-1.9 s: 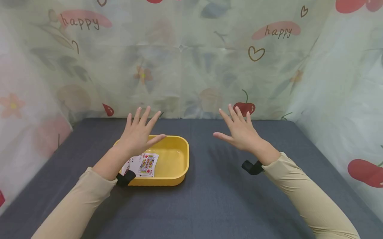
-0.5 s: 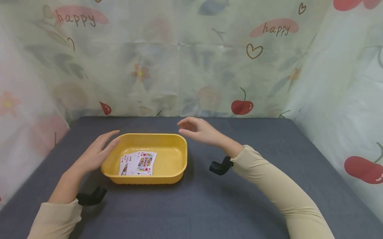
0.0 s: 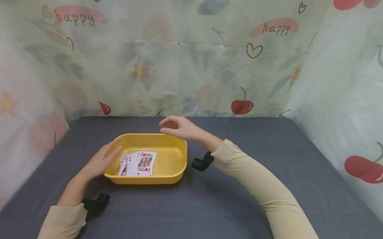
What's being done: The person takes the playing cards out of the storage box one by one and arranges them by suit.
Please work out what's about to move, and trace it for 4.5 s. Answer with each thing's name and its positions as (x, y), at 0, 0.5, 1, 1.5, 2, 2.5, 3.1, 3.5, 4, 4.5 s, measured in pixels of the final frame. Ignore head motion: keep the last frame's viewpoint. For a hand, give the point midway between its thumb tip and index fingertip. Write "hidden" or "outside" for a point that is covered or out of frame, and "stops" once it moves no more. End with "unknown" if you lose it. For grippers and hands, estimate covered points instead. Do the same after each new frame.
king of hearts card: (145, 163) (145, 163) (145, 163) (145, 163) (146, 165) (144, 163) (147, 150) (155, 139) (175, 128) (194, 124)
right hand: (162, 129) (148, 135) (144, 146) (145, 153) (147, 158) (146, 155) (149, 141) (159, 131) (177, 123) (196, 119)

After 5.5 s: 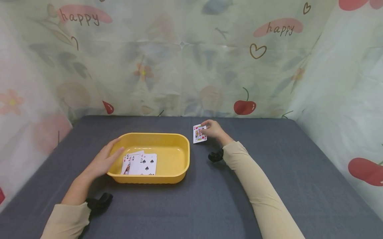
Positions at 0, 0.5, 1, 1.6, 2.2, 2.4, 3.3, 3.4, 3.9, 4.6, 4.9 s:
five of spades card: (147, 165) (147, 165) (147, 165) (147, 165) (147, 165) (147, 165) (147, 165) (148, 165) (146, 163) (156, 141) (171, 132)
right hand: (201, 128) (198, 130) (202, 129) (170, 127) (150, 143) (148, 146) (149, 160) (149, 160) (148, 154) (159, 132) (174, 126)

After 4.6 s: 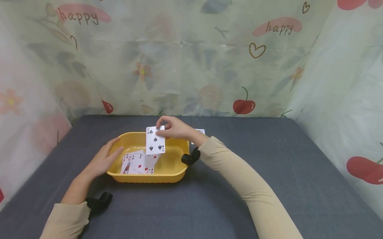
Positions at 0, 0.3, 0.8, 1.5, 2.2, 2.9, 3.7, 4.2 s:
five of spades card: (156, 140) (170, 131) (201, 125) (217, 131) (216, 135) stops
right hand: (159, 131) (173, 125) (202, 121) (218, 125) (217, 129) (220, 129) (184, 125) (163, 131)

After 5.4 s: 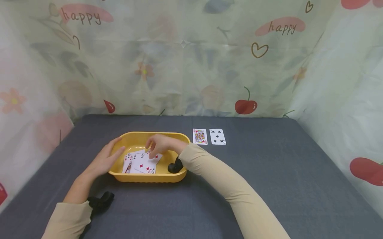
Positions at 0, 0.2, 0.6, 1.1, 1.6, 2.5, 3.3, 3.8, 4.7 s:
four of diamonds card: (148, 161) (148, 162) (146, 163) (147, 160) (153, 153) (198, 129) (232, 127) (238, 132) (235, 136)
right hand: (150, 152) (151, 155) (151, 157) (152, 150) (156, 140) (194, 120) (230, 121) (236, 126) (234, 130)

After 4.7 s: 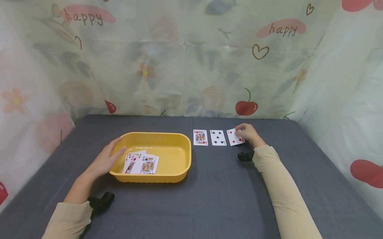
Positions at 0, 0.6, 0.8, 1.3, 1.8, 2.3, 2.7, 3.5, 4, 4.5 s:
king of clubs card: (148, 165) (148, 165) (148, 165) (148, 165) (148, 165) (148, 165) (148, 165) (148, 163) (156, 152) (185, 136)
right hand: (235, 131) (225, 125) (209, 123) (170, 130) (152, 142) (148, 150) (149, 155) (152, 157) (156, 143) (183, 127)

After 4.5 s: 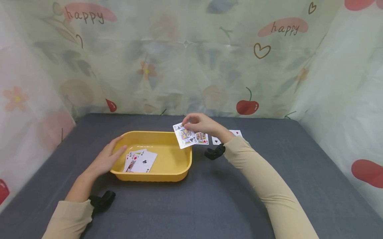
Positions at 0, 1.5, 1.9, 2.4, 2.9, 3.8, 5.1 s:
king of clubs card: (186, 135) (255, 135) stops
right hand: (184, 126) (254, 131) (253, 132) (244, 127) (204, 125) (154, 138) (148, 156)

